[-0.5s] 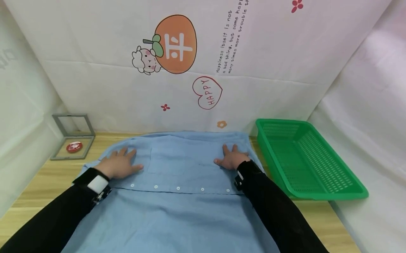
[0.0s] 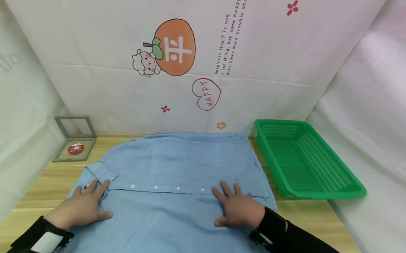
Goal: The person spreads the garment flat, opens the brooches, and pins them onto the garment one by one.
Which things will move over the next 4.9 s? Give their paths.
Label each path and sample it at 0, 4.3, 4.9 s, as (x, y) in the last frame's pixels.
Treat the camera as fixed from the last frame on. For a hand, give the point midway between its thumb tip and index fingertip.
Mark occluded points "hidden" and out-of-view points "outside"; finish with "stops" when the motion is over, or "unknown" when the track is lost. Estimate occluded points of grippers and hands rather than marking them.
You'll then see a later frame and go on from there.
left hand: (115, 197) outside (146, 148)

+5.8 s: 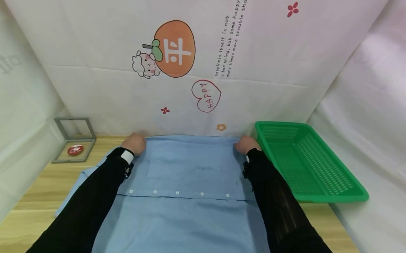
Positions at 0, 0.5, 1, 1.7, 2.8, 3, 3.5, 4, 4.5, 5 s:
left hand: (146, 143) (138, 139) (136, 144) (131, 139) (130, 139) (128, 138) (129, 135) (143, 141) (139, 143) (142, 136)
right hand: (243, 144) (232, 137) (193, 143) (193, 145) (193, 146) (193, 147) (193, 147) (193, 147) (195, 147) (221, 142)

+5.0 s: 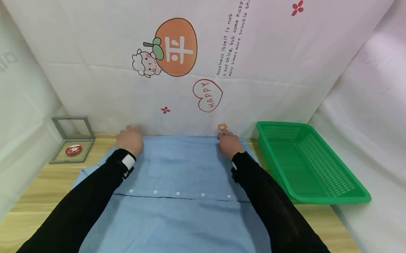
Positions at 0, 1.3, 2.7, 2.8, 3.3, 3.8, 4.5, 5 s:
right hand: (222, 143) (224, 190) unknown

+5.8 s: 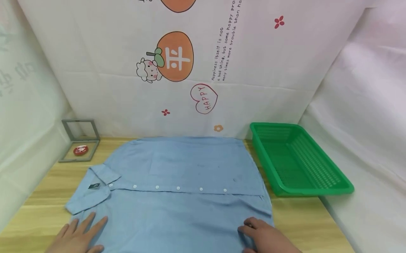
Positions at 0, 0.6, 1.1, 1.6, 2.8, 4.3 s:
left hand: (110, 234) (113, 238) (111, 248) stops
right hand: (244, 241) (248, 240) (259, 251) (267, 205) (250, 185) (263, 194)

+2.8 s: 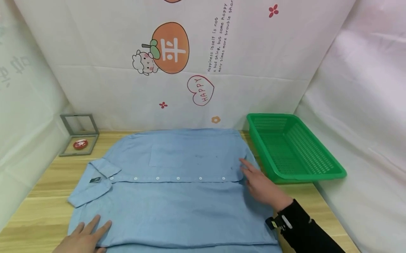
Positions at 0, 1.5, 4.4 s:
left hand: (113, 239) (114, 238) (92, 241)
right hand: (246, 174) (260, 182) (249, 229)

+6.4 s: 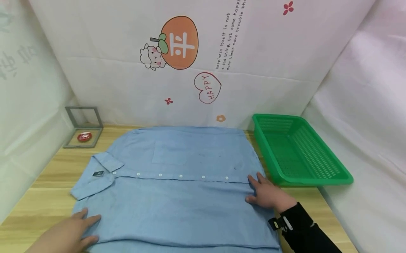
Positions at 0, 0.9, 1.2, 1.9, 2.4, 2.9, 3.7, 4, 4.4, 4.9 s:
round red pin badge: (84, 137) (84, 137) (84, 137) (84, 137) (84, 137) (86, 136) (88, 135) (87, 130) (110, 125) (144, 129)
left hand: (104, 229) (131, 180) (131, 180) (126, 172) (93, 142) (88, 135) (91, 138) (93, 130) (114, 121) (147, 127)
right hand: (252, 188) (250, 188) (233, 173) (231, 161) (231, 162) (231, 161) (232, 162) (232, 162) (232, 162) (225, 158)

